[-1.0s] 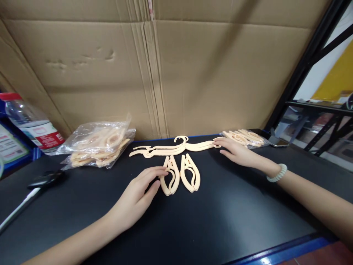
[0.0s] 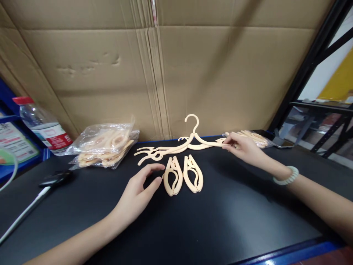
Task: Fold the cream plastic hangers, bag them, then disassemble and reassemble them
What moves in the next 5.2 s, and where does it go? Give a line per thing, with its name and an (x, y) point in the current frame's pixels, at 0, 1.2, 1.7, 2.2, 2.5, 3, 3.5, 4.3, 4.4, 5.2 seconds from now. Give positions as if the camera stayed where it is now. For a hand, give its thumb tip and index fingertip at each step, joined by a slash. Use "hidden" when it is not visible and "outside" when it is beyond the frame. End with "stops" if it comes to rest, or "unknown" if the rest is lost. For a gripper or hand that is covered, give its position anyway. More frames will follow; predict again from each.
cream folding plastic hanger: (191, 141) (182, 151) (182, 149) (188, 157) (196, 194) (192, 201) (190, 200) (192, 203) (192, 205) (204, 185)
left hand: (162, 175)/(166, 169) (162, 171)/(163, 165) (163, 172)/(164, 167) (160, 171)/(159, 165) (168, 178)/(166, 173) (179, 189)/(175, 189) (179, 193)/(177, 180) (182, 193)/(178, 185) (184, 194)/(179, 187) (176, 193)/(178, 181)
right hand: (222, 146)/(224, 147) (226, 153)/(218, 156) (223, 155)/(215, 154) (222, 149)/(216, 145) (217, 155)/(216, 151) (210, 203)/(193, 198) (211, 213)/(188, 193) (211, 214)/(211, 211) (214, 212)/(214, 214) (212, 181)/(199, 183)

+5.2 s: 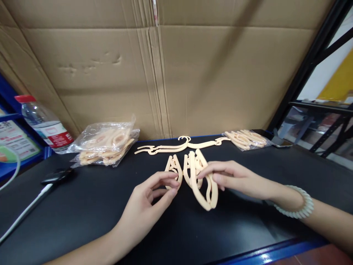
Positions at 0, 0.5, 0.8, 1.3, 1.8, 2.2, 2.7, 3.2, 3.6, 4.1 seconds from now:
cream folding plastic hanger: (173, 172) (173, 172) (173, 172) (168, 171) (164, 168) stops
cream folding plastic hanger: (190, 170) (190, 170) (190, 170) (187, 171) (182, 167) stops
cream folding plastic hanger: (204, 182) (212, 173) (211, 174) (208, 173) (200, 168) stops
cream folding plastic hanger: (186, 145) (186, 145) (186, 145) (186, 145) (186, 145) (186, 145) (186, 145) (186, 145) (189, 145) (196, 128)
left hand: (177, 189)/(178, 178) (175, 193)/(181, 182) (176, 199)/(186, 186) (184, 219)/(192, 188) (180, 208)/(186, 182) (179, 206)/(186, 182) (164, 170)/(166, 162) (162, 166)/(163, 163) (161, 165)/(162, 163) (155, 162)/(156, 158)
right hand: (211, 177)/(199, 180) (210, 167)/(210, 171) (212, 172)/(212, 171) (220, 201)/(201, 183) (211, 190)/(195, 179) (208, 183)/(194, 177) (215, 158)/(207, 146) (215, 152)/(208, 144) (214, 150)/(215, 152) (222, 142)/(220, 141)

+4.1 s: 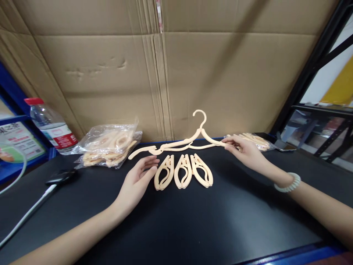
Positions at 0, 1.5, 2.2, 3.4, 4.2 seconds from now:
cream folding plastic hanger: (199, 132) (185, 150) (192, 185) (192, 194) (192, 196)
left hand: (158, 164)/(158, 160) (163, 170)/(164, 164) (168, 172)/(162, 180) (182, 190)/(179, 179) (183, 189)/(182, 181)
right hand: (225, 145)/(222, 145) (223, 156)/(214, 147) (219, 160)/(212, 151) (210, 210)/(190, 188) (211, 222)/(197, 204)

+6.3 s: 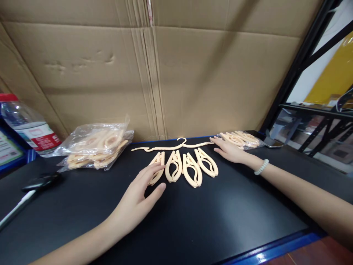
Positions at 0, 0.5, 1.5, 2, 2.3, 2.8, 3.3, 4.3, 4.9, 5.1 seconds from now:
cream folding plastic hanger: (183, 145) (183, 145) (171, 151) (173, 151) (173, 151) (183, 194) (183, 195) (212, 158) (222, 164) (222, 163)
left hand: (164, 183)/(166, 167) (162, 180)/(164, 167) (158, 176)/(159, 164) (158, 173)/(156, 167) (158, 173)/(154, 165) (170, 186)/(164, 179) (174, 193)/(172, 187) (168, 190)/(172, 180) (171, 206)/(178, 181) (178, 212)/(183, 180)
right hand: (215, 147)/(208, 140) (211, 147)/(210, 149) (213, 152)/(210, 151) (218, 151)/(207, 149) (211, 156)/(205, 147) (204, 171)/(205, 164) (198, 201)/(181, 190) (213, 152)/(215, 163) (216, 177)/(212, 159) (207, 209)/(194, 174)

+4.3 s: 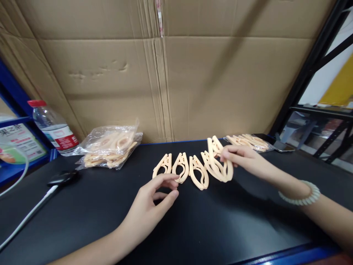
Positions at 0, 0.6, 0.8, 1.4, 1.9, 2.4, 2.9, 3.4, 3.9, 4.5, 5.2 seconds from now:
cream folding plastic hanger: (163, 168) (163, 168) (162, 169) (158, 150) stops
cream folding plastic hanger: (180, 167) (180, 167) (180, 168) (172, 150) stops
cream folding plastic hanger: (199, 173) (199, 173) (197, 174) (187, 150) stops
cream folding plastic hanger: (211, 166) (211, 166) (212, 166) (201, 147) stops
cream folding plastic hanger: (220, 160) (230, 166) (229, 165) (214, 147) (215, 146) (215, 146) (215, 146) (215, 146) (218, 150) (229, 155) (212, 207)
clear plastic bag: (107, 138) (107, 138) (107, 138) (107, 138) (130, 139) (202, 186) (202, 185) (203, 190) (203, 190) (203, 190) (198, 184)
left hand: (177, 190)/(180, 180) (179, 206)/(186, 182) (185, 212)/(190, 181) (175, 163)/(175, 151) (142, 154)/(150, 154) (187, 219)/(198, 212) (185, 189)/(190, 188) (185, 212)/(200, 201) (185, 213)/(200, 212) (185, 212)/(202, 206) (184, 212)/(205, 195)
right hand: (221, 154)/(223, 165) (224, 179)/(220, 161) (214, 211)/(201, 176) (193, 160)/(191, 148) (205, 161)/(199, 154) (201, 170)/(194, 159) (198, 197)/(189, 168) (227, 151)/(207, 147) (221, 156)/(217, 158) (238, 155)/(229, 154) (225, 211)/(217, 215)

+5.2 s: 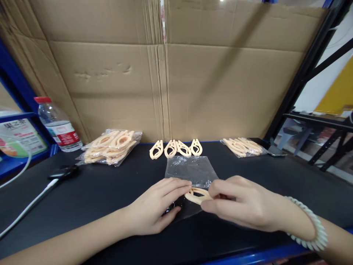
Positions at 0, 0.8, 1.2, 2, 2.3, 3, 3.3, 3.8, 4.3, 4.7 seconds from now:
cream folding plastic hanger: (196, 147) (196, 147) (196, 147) (196, 147) (194, 148) (217, 147) (201, 193) (195, 206) (175, 178) (175, 178)
cream folding plastic hanger: (200, 196) (194, 176) (193, 169) (193, 166) (195, 174) stops
clear plastic bag: (192, 181) (189, 186) (188, 187) (185, 188) (190, 188) (190, 189) (190, 190) (189, 188) (187, 189) (192, 189)
left hand: (178, 206)/(198, 191) (178, 207)/(196, 190) (178, 207)/(197, 191) (177, 209)/(196, 192) (177, 209)/(196, 194) (176, 209)/(195, 196) (177, 209)/(195, 193) (176, 208)/(192, 186) stops
right hand: (214, 204)/(207, 208) (197, 194)/(196, 194) (198, 191)/(192, 183) (192, 190)/(192, 183) (199, 147)/(190, 147) (230, 149)/(222, 149) (231, 196)/(219, 193) (205, 233)/(199, 228) (192, 178)/(190, 180) (187, 146)/(176, 144)

